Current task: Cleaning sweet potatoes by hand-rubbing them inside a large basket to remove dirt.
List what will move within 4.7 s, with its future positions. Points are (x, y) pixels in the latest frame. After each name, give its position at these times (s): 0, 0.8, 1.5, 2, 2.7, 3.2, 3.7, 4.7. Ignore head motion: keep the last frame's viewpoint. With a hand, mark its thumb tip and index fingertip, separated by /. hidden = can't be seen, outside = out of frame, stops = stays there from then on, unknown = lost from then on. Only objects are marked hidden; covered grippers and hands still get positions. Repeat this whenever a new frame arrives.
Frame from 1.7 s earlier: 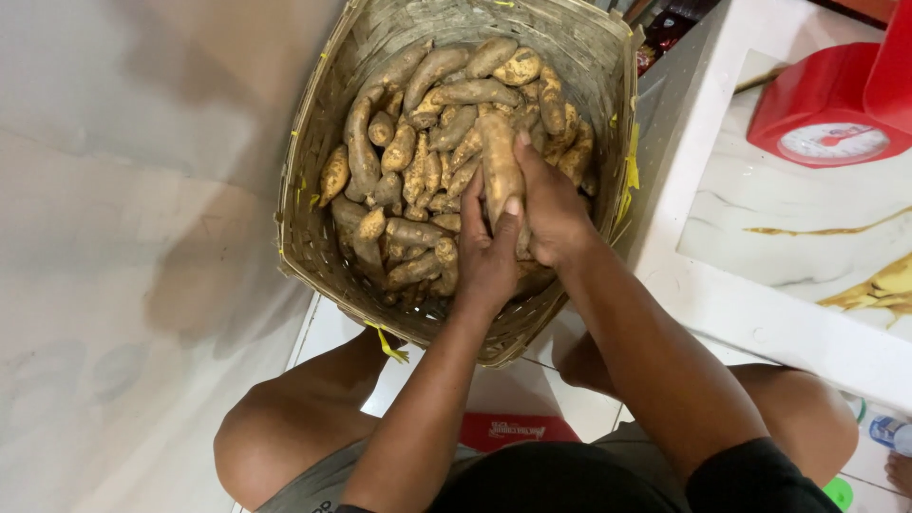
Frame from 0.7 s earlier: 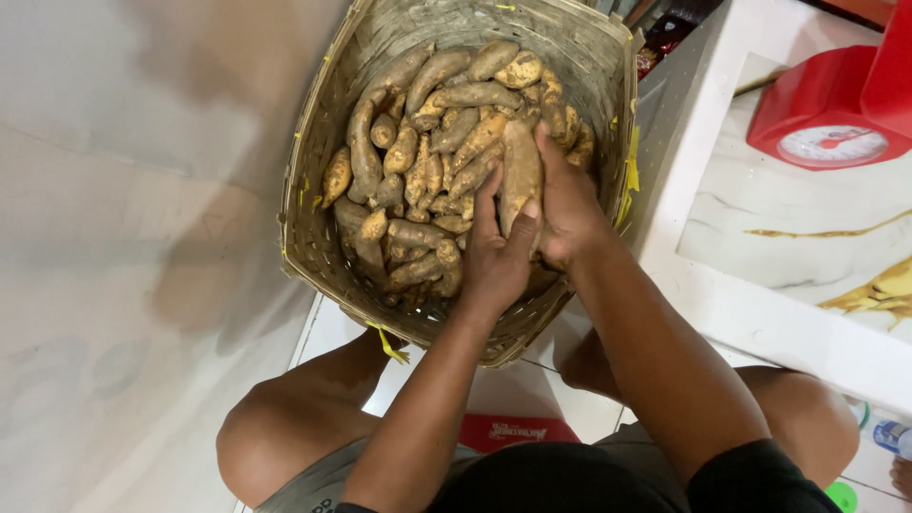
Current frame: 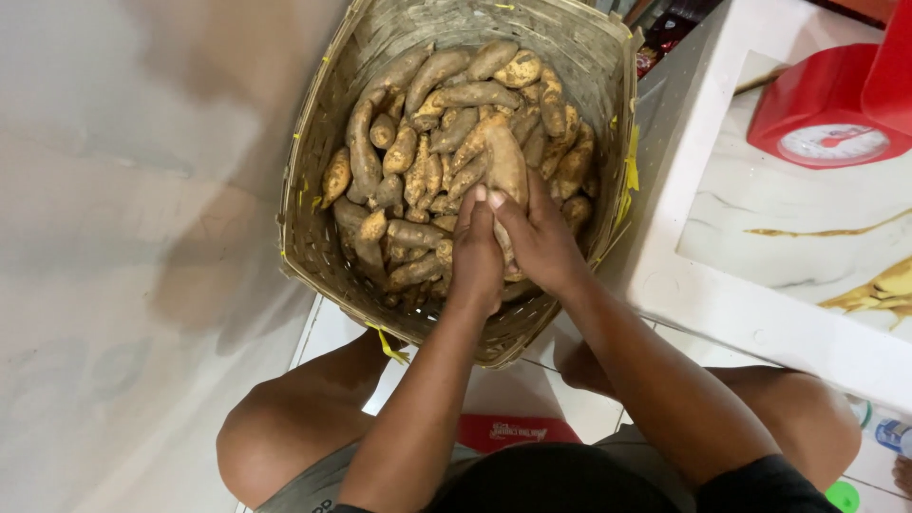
large elongated sweet potato: (507, 194) (517, 192) (487, 202) (472, 188) (497, 196) (493, 199) (490, 196) (500, 198)
left hand: (484, 189)/(493, 174) (498, 191)/(495, 168) (457, 173)/(438, 181) (461, 171)/(438, 164) (473, 190)/(481, 160) (467, 197)/(475, 165) (470, 201)/(470, 162) (476, 198)/(482, 159)
right hand: (486, 183)/(491, 164) (519, 142)/(510, 153) (510, 209)/(514, 190) (501, 241)/(502, 194) (488, 198)/(482, 167) (466, 196)/(471, 171) (475, 195)/(478, 164) (490, 193)/(483, 164)

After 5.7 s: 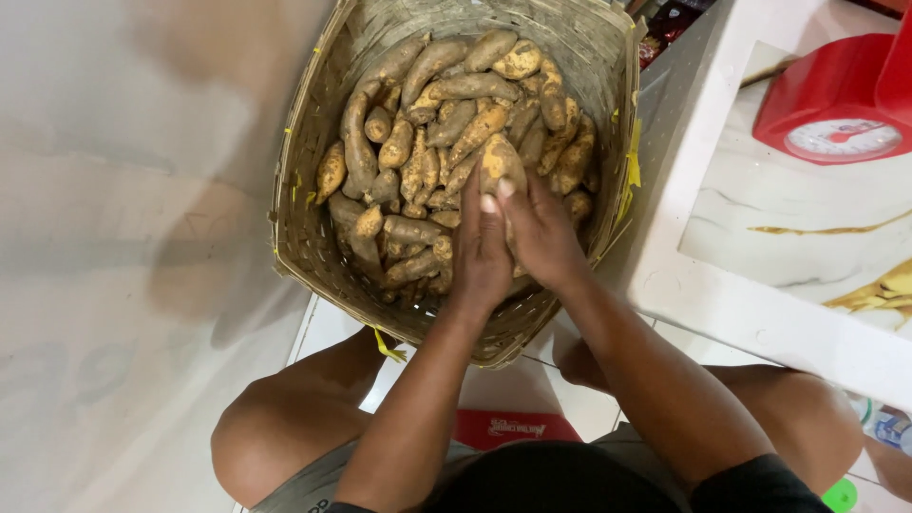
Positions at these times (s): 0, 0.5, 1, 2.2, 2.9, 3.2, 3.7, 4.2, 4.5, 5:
large elongated sweet potato: (503, 197) (506, 195) (512, 202) (517, 218) (500, 208) (515, 216) (514, 220) (512, 215) stops
left hand: (486, 196)/(478, 152) (501, 203)/(479, 156) (504, 204)/(491, 157) (511, 207)/(483, 163) (482, 189)/(482, 157) (503, 200)/(489, 163) (504, 208)/(492, 165) (501, 209)/(484, 162) (489, 202)/(491, 158) (475, 198)/(488, 161)
right hand: (493, 185)/(487, 147) (506, 152)/(497, 140) (511, 173)/(505, 152) (523, 156)/(502, 164) (508, 198)/(491, 163) (531, 167)/(502, 163) (519, 144)/(501, 160) (522, 155)/(495, 166) (484, 192)/(483, 169) (507, 162)/(491, 175)

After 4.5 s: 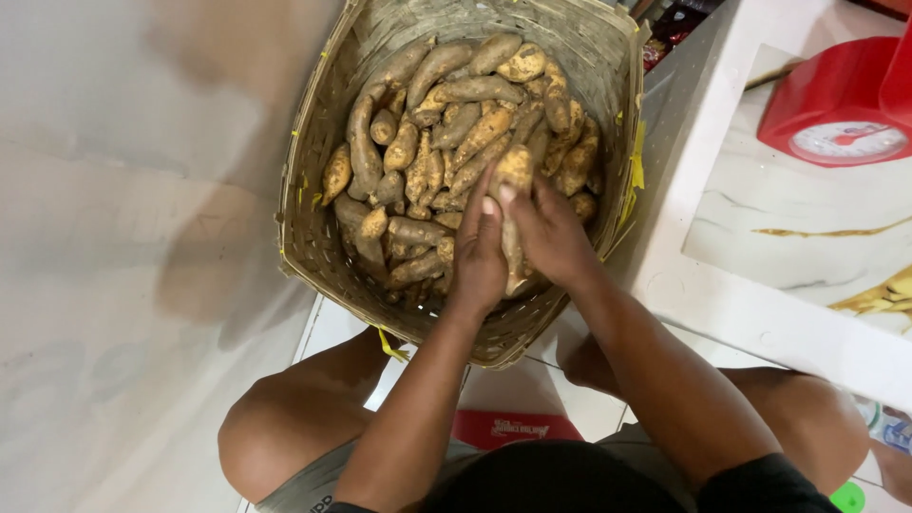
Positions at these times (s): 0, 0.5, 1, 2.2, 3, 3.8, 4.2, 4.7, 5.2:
large elongated sweet potato: (512, 217) (507, 218) (508, 214) (515, 199) (508, 201) (516, 201) (511, 204) (516, 214) (509, 220)
left hand: (490, 204)/(493, 161) (477, 201)/(490, 164) (481, 201)/(485, 160) (523, 223)/(492, 170) (505, 205)/(484, 156) (515, 195)/(497, 168) (532, 205)/(513, 188) (512, 196)/(520, 188) (490, 198)/(509, 188)
right hand: (486, 195)/(485, 172) (508, 165)/(493, 178) (488, 200)/(481, 188) (527, 153)/(500, 172) (497, 183)/(489, 158) (524, 161)/(502, 149) (526, 172)/(504, 152) (539, 174)/(516, 156) (509, 166)/(492, 174)

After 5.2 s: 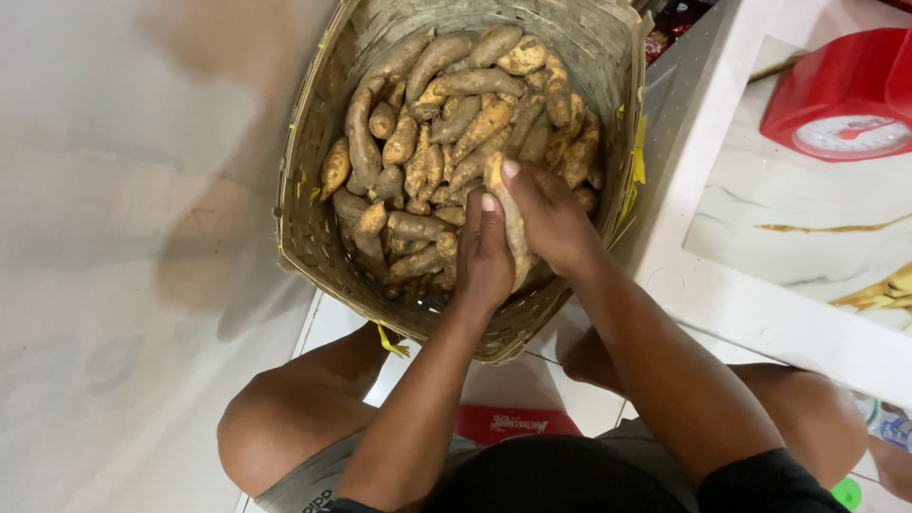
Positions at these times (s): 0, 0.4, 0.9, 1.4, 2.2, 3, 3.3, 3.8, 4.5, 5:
left hand: (489, 195)/(508, 185) (480, 193)/(496, 177) (476, 196)/(483, 163) (490, 207)/(489, 170) (510, 209)/(494, 167) (503, 199)/(492, 162) (506, 208)/(501, 171) (501, 202)/(494, 158) (510, 219)/(501, 174) (496, 210)/(492, 169)
right hand: (508, 162)/(492, 170) (505, 166)/(488, 169) (494, 203)/(501, 150) (497, 196)/(498, 160) (530, 146)/(513, 154) (510, 187)/(500, 152) (520, 147)/(485, 153) (507, 151)/(493, 158) (538, 142)/(502, 175) (522, 140)/(510, 157)

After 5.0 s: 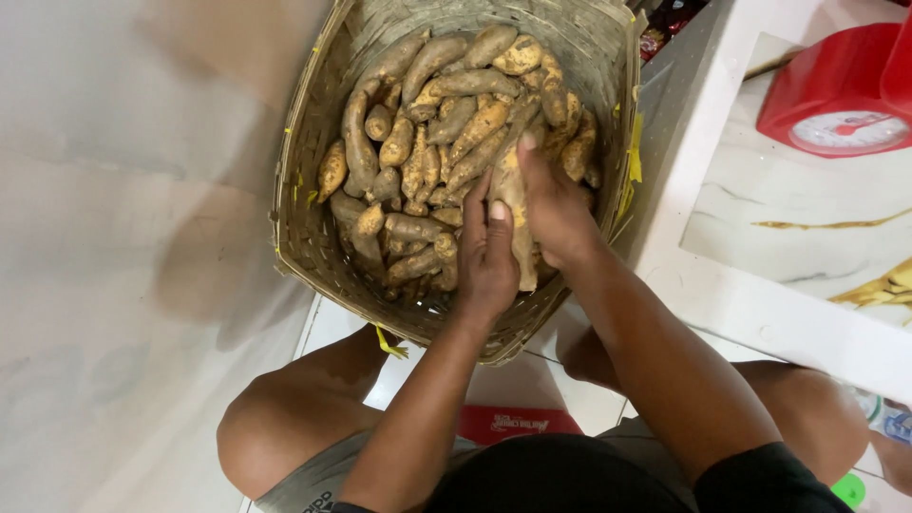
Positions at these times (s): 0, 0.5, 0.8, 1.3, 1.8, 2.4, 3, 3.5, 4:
large elongated sweet potato: (516, 217) (522, 213) (507, 209) (512, 205) (515, 209) (507, 199) (494, 196) (493, 189) (483, 201)
left hand: (492, 210)/(488, 169) (501, 211)/(496, 168) (475, 196)/(478, 158) (505, 205)/(497, 164) (496, 203)/(488, 155) (480, 202)/(482, 154) (487, 190)/(480, 163) (499, 188)/(469, 157) (503, 164)/(477, 164)
right hand: (517, 140)/(507, 156) (499, 185)/(489, 153) (504, 183)/(498, 150) (504, 174)/(491, 159) (530, 161)/(506, 168) (495, 188)/(486, 173) (496, 179)/(482, 152) (516, 189)/(500, 155) (515, 203)/(503, 166)

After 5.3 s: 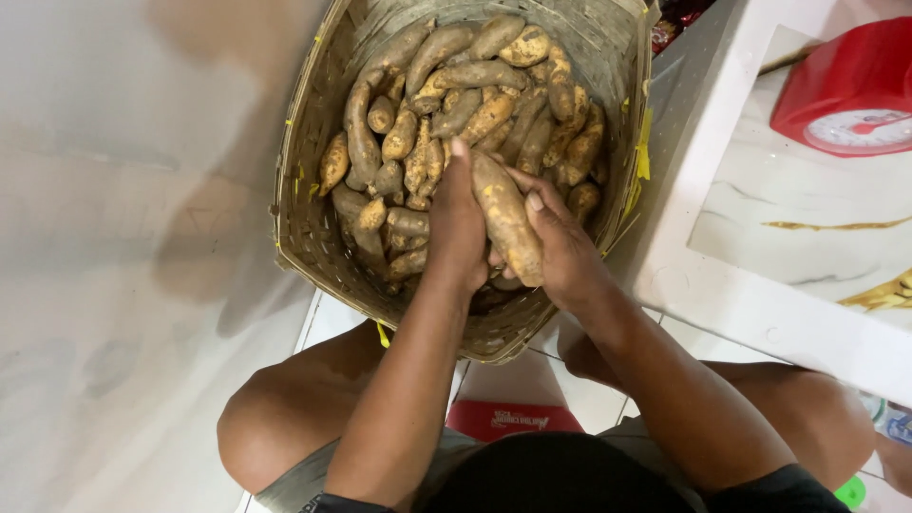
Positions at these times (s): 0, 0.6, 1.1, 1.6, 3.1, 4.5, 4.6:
large elongated sweet potato: (504, 217) (505, 204) (498, 203) (501, 187) (501, 187) (506, 206) (510, 205)
left hand: (468, 159)/(494, 171) (520, 172)/(464, 168) (515, 166)/(503, 164) (511, 170)/(502, 155) (523, 182)/(480, 159) (477, 148)/(516, 165) (520, 184)/(515, 158)
right hand: (530, 200)/(506, 170) (541, 193)/(519, 160) (523, 218)/(516, 173) (516, 222)/(523, 179) (482, 251)/(494, 223) (477, 278)/(478, 253) (483, 270)/(487, 254)

